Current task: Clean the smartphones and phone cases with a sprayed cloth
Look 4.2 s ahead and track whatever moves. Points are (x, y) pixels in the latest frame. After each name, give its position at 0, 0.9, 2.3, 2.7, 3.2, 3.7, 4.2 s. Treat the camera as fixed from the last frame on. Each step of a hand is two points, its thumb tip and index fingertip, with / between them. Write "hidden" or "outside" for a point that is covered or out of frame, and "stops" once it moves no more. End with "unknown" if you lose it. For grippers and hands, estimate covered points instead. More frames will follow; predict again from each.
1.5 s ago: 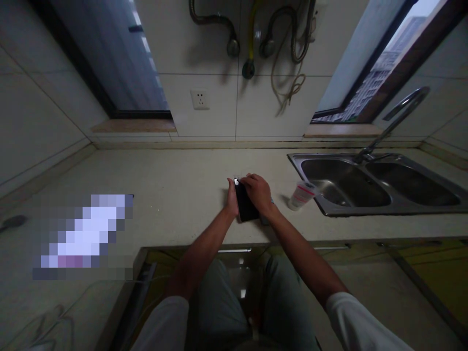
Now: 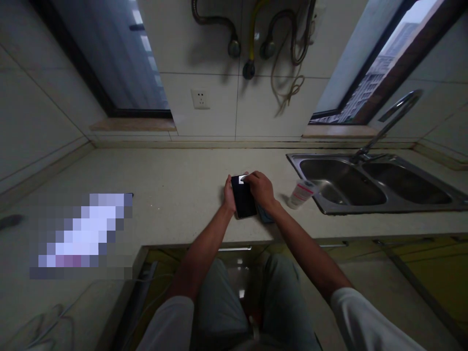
small gray cleaning cloth: (245, 177) (239, 189) (242, 211) (252, 208) (256, 180) (248, 178) (247, 182)
left hand: (231, 175)/(248, 173) (232, 176)/(248, 172) (229, 176)/(244, 173) (231, 176)/(247, 174) (239, 176)/(255, 178) stops
right hand: (249, 181)/(243, 182) (243, 194)/(237, 194) (242, 217)/(239, 219) (254, 215)/(248, 215) (257, 181)/(254, 181) (251, 179)/(244, 181) (251, 186)/(240, 185)

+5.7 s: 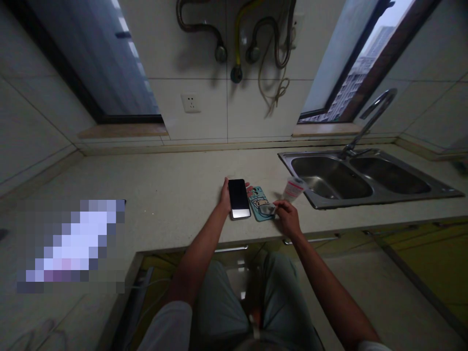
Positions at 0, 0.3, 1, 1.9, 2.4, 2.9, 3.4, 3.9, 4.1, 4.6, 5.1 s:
teal cartoon phone case: (260, 203) (260, 203) (260, 203) (254, 196) (248, 202) stops
small gray cleaning cloth: (269, 210) (274, 209) (285, 206) (283, 213) stops
left hand: (226, 177)/(244, 180) (221, 178)/(238, 181) (220, 177)/(239, 181) (225, 178)/(235, 181) (230, 180)/(227, 182) (236, 183)/(231, 178) (234, 180)/(240, 185) (233, 182)/(234, 186) (232, 180)/(236, 182) (234, 181)/(236, 181) (235, 178)/(241, 180)
right hand: (276, 207)/(275, 205) (281, 207)/(280, 206) (289, 207)/(287, 203) (256, 204)/(255, 195) (253, 203)/(251, 201) (247, 206)/(248, 201) (251, 207)/(251, 202) (243, 205)/(244, 203) (243, 206)/(244, 202) (242, 208)/(244, 203) (247, 204)/(249, 203)

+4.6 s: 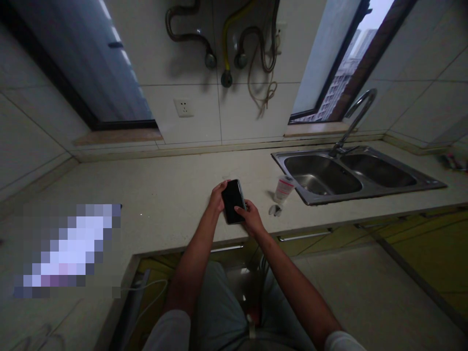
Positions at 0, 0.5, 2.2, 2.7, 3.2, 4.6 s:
black-screen smartphone with white back: (234, 201) (237, 200) (237, 188) (231, 193) hidden (223, 192)
teal cartoon phone case: (236, 202) (238, 202) (237, 190) (233, 192) hidden (226, 191)
right hand: (235, 207)/(238, 203) (240, 203)/(243, 202) (240, 202)/(243, 198) (232, 212)/(235, 208) (250, 216)/(249, 205) (270, 216)/(268, 214)

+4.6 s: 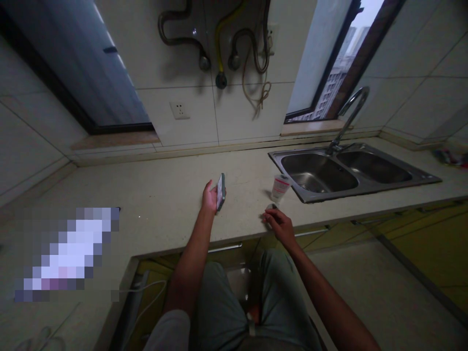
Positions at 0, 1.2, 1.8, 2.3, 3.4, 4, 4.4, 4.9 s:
black-screen smartphone with white back: (220, 192) (226, 192) (226, 199) (227, 201) (217, 203) (227, 205) stops
teal cartoon phone case: (223, 191) (226, 194) (227, 201) (227, 203) (218, 205) (228, 207) stops
left hand: (213, 180)/(223, 183) (217, 182)/(225, 181) (220, 185)/(230, 188) (220, 183)/(234, 191) (223, 190)/(213, 189) (226, 194)/(218, 186) (225, 192)/(216, 185) unknown
right hand: (266, 215)/(265, 212) (267, 214)/(267, 211) (267, 216)/(265, 213) (266, 217)/(263, 214) (281, 209)/(278, 204) (258, 206)/(255, 199) (238, 213)/(236, 211) (239, 223)/(238, 217)

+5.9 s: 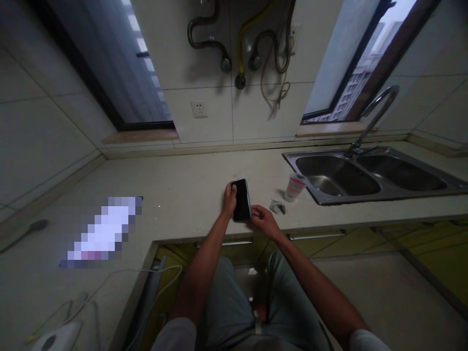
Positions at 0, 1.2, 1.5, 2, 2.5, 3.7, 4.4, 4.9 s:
black-screen smartphone with white back: (241, 200) (240, 194) (239, 195) (234, 201) (225, 201) (221, 204) stops
teal cartoon phone case: (244, 200) (242, 191) (240, 193) (253, 187) (250, 201) stops
left hand: (237, 184)/(235, 182) (247, 206)/(236, 184) (247, 210)/(245, 194) (239, 203)/(241, 200) (232, 205)/(219, 193) (229, 204)/(219, 196) (244, 211)/(244, 204) (240, 211)/(244, 208)
right hand: (249, 219)/(247, 210) (249, 214)/(244, 203) (249, 213)/(242, 198) (263, 199)/(260, 192) (256, 211)/(256, 203) (262, 214)/(258, 211) (293, 206)/(289, 203) (287, 190)/(291, 188)

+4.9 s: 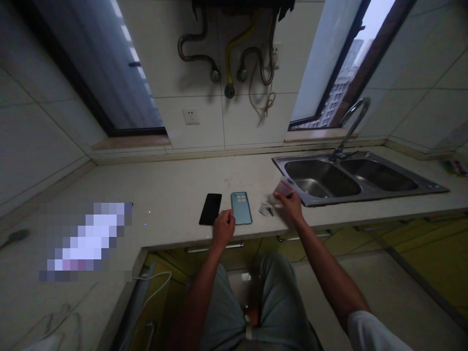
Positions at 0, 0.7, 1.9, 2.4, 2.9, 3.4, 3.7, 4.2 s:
small gray cleaning cloth: (266, 210) (266, 210) (266, 210) (266, 210) (266, 210) (269, 207) (258, 204) (255, 205)
clear spray bottle with pink label: (283, 191) (272, 207) (261, 210) (266, 211) (295, 203) (310, 204) (308, 207) (299, 205)
left hand: (231, 215)/(234, 212) (255, 210)/(257, 206) (240, 210)/(242, 205) (243, 207)/(246, 204) (246, 199)/(253, 201) (266, 206)/(267, 202) (260, 209)/(258, 206) (261, 207)/(260, 209)
right hand: (275, 193)/(278, 191) (270, 212)/(272, 203) (261, 209)/(261, 205) (265, 211)/(267, 206) (308, 202)/(299, 197) (322, 202)/(313, 199) (318, 205)/(311, 202) (307, 203)/(302, 201)

